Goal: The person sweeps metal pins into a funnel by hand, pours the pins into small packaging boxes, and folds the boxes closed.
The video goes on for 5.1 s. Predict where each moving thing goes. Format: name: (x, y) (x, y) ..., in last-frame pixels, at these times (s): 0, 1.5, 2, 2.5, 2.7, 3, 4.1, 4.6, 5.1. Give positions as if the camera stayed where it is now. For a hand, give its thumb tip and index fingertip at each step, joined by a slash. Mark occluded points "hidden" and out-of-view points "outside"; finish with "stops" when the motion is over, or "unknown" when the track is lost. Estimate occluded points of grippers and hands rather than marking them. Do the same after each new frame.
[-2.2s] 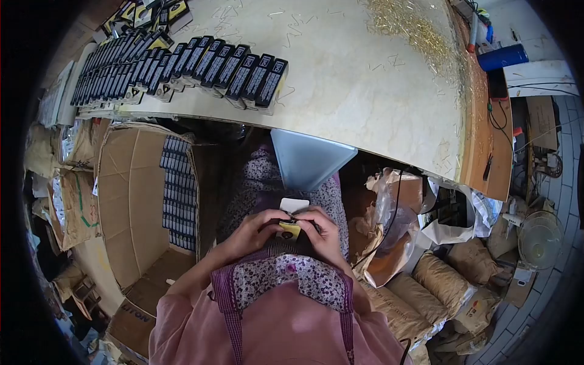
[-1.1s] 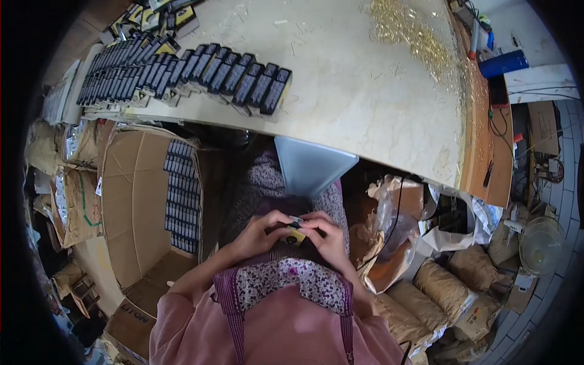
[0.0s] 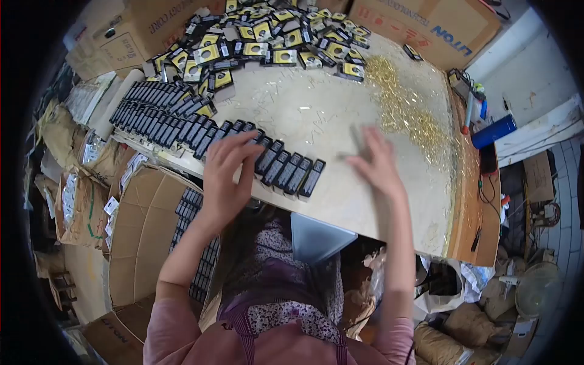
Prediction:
small black and yellow box: (351, 71) hidden (345, 70) (311, 83) (260, 152) (256, 223) (300, 285) stops
loose gold metal pins: (401, 108) (398, 119) (394, 115) (386, 122) (380, 127) (375, 134) (374, 155) stops
left hand: (248, 156)/(257, 148) (411, 77)/(413, 61) (341, 80)/(340, 63) (288, 87)/(312, 68) (256, 147)/(273, 133) (238, 223)/(258, 206) (300, 286)/(306, 268) (299, 267)/(304, 266) (293, 272)/(301, 265)
right hand: (346, 162)/(362, 128) (439, 129)/(442, 131) (364, 156)/(366, 128) (373, 148)/(375, 127) (373, 174)/(367, 151) (361, 171)/(364, 149) (307, 256)/(316, 229) (308, 282)/(315, 269) (310, 281)/(314, 269)

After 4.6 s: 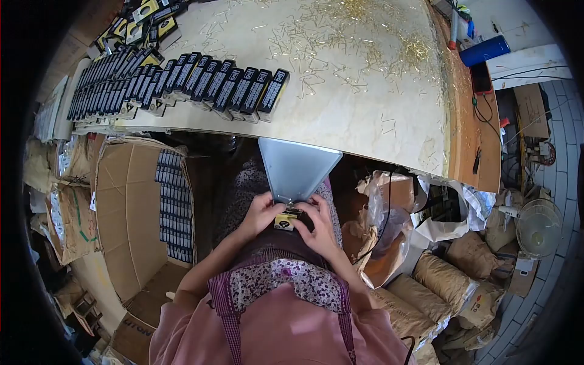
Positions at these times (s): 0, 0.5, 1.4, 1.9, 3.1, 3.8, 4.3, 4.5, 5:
small black and yellow box: (273, 92) (273, 92) (273, 92) (273, 92) (273, 92) (273, 92) (267, 96) (269, 85) (271, 55)
small black and yellow box: (286, 220) (286, 220) (286, 228) (285, 228) (288, 96) (284, 101) (278, 105) (280, 93) (282, 61)
row of black boxes: (214, 80) (214, 80) (214, 80) (214, 80) (214, 80) (214, 80) (197, 74) (205, 59) (212, 46)
loose gold metal pins: (338, 36) (338, 36) (338, 36) (338, 36) (338, 36) (338, 36) (338, 36) (338, 36) (365, 42)
left hand: (283, 204)/(288, 202) (277, 211)/(286, 201) (279, 231)/(285, 213) (275, 230)/(275, 208) (292, 118)/(302, 88) (140, 57)/(137, 53) (157, 76)/(140, 66) (163, 57)/(150, 49) (167, 21)/(152, 27)
right hand: (296, 219)/(301, 203) (297, 217)/(299, 202) (296, 226)/(300, 204) (296, 223)/(297, 211) (329, 113)/(331, 87) (295, 135)/(309, 73) (261, 136)/(269, 66) (257, 121)/(270, 57) (319, 61)/(335, 35)

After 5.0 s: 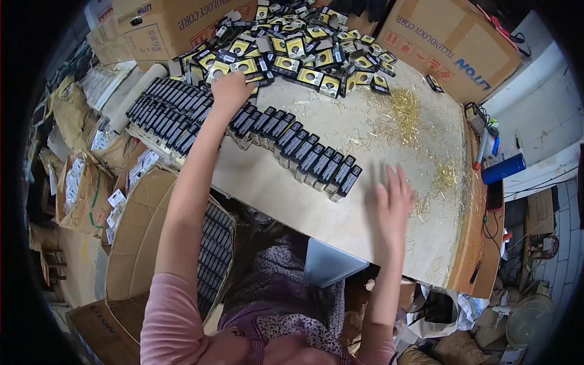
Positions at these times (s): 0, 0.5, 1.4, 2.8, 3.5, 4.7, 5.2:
small black and yellow box: (248, 89) (254, 135) (286, 275) (310, 303) (308, 301) (309, 300) (314, 298)
loose gold metal pins: (415, 192) (371, 204) (361, 218) (344, 229) (337, 223) stops
left hand: (254, 87)/(239, 84) (245, 78)/(248, 58) (282, 276)/(287, 250) (307, 284)/(308, 286) (307, 282)/(312, 284) (302, 293)/(311, 283) (305, 302)/(308, 292)
right hand: (374, 188)/(391, 167) (387, 217)/(386, 205) (368, 233)/(368, 214) (349, 259)/(365, 243) (333, 291)/(344, 283) (309, 305)/(312, 292) (316, 306)/(317, 294)

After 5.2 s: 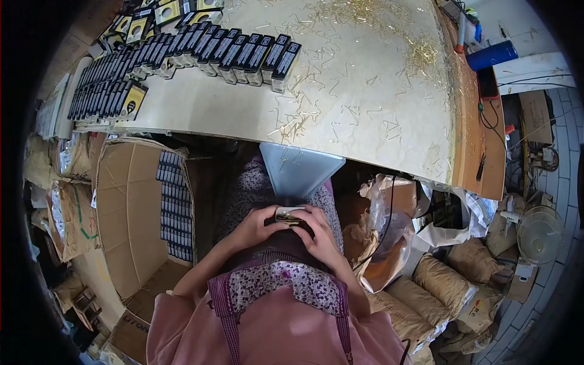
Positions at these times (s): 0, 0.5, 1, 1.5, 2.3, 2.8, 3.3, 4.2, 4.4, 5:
small black and yellow box: (287, 219) (286, 230) (287, 230) (286, 232) hidden hidden (141, 91) stops
small black and yellow box: (206, 16) (206, 16) (206, 16) (206, 16) (206, 16) (211, 5) (169, 157) (288, 225) stops
loose gold metal pins: (297, 123) (297, 123) (297, 123) (297, 123) (297, 123) (336, 62) (337, 83) (320, 121) (314, 123) (312, 124)
left hand: (285, 225)/(286, 213) (276, 232)/(273, 202) (278, 230)/(281, 218) (280, 229)/(283, 213) (194, 8)/(177, 22) (223, 7)/outside (155, 131)/(179, 89) (289, 221)/(292, 204) (288, 216)/(290, 196) (276, 201)/(283, 196)
right hand: (298, 228)/(295, 213) (294, 228)/(293, 221) (297, 219)/(295, 212) (297, 228)/(294, 222) (328, 58)/(343, 38) (342, 53)/(343, 36) (345, 94)/(340, 77) (301, 161)/(305, 117) (289, 175)/(299, 132) (301, 217)/(312, 199)

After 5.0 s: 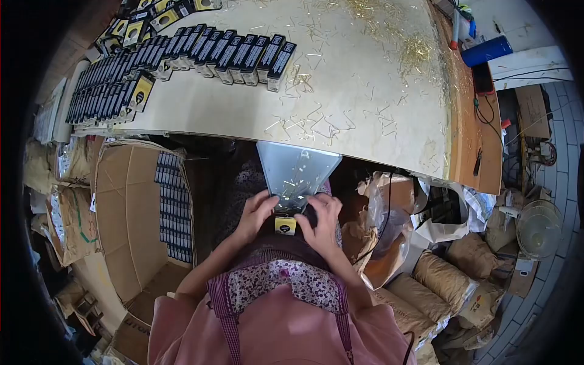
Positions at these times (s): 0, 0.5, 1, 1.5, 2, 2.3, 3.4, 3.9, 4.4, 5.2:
small black and yellow box: (286, 224) (285, 222) (284, 223) (285, 229) (286, 230) (264, 203) (141, 105) stops
small black and yellow box: (207, 5) (207, 5) (207, 5) (207, 5) (207, 5) (207, 5) (194, 121) (275, 207) (287, 224) (288, 220)
loose gold metal pins: (308, 123) (308, 123) (308, 123) (308, 123) (308, 123) (308, 123) (334, 102) (315, 105) (301, 127) (288, 209)
left hand: (274, 199)/(281, 194) (283, 207)/(288, 196) (279, 224)/(282, 206) (277, 231)/(282, 216) (280, 230)/(282, 211) (250, 210)/(242, 186) (187, 127)/(174, 63) (275, 212)/(275, 193) (284, 225)/(286, 201) (281, 204)/(286, 197)
right hand: (299, 215)/(310, 197) (298, 218)/(300, 206) (292, 227)/(292, 211) (300, 218)/(301, 203) (296, 224)/(292, 215) (302, 211)/(304, 194) (346, 83)/(352, 60) (295, 105)/(302, 66) (284, 150)/(294, 118) (301, 217)/(307, 206)

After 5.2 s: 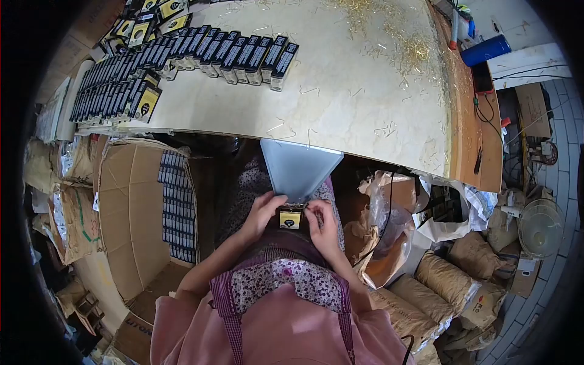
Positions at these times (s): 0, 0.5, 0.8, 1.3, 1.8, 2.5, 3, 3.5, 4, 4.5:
small black and yellow box: (290, 218) (289, 219) (290, 219) (288, 224) (289, 224) (288, 233) (289, 230) (289, 232) (288, 237) (162, 115)
left hand: (284, 202)/(289, 195) (279, 201)/(287, 199) (284, 202)/(290, 199) (281, 227)/(283, 210) (282, 225)/(278, 199) (279, 234)/(281, 209) (277, 231)/(283, 215) (283, 230)/(289, 214) (284, 229)/(285, 226) (162, 130)/(152, 106)
right hand: (303, 215)/(309, 204) (302, 218)/(300, 205) (304, 215)/(306, 206) (298, 226)/(297, 212) (303, 222)/(310, 203) (295, 230)/(293, 219) (300, 221)/(297, 213) (303, 229)/(299, 219) (299, 232)/(295, 225) (332, 192)/(331, 171)

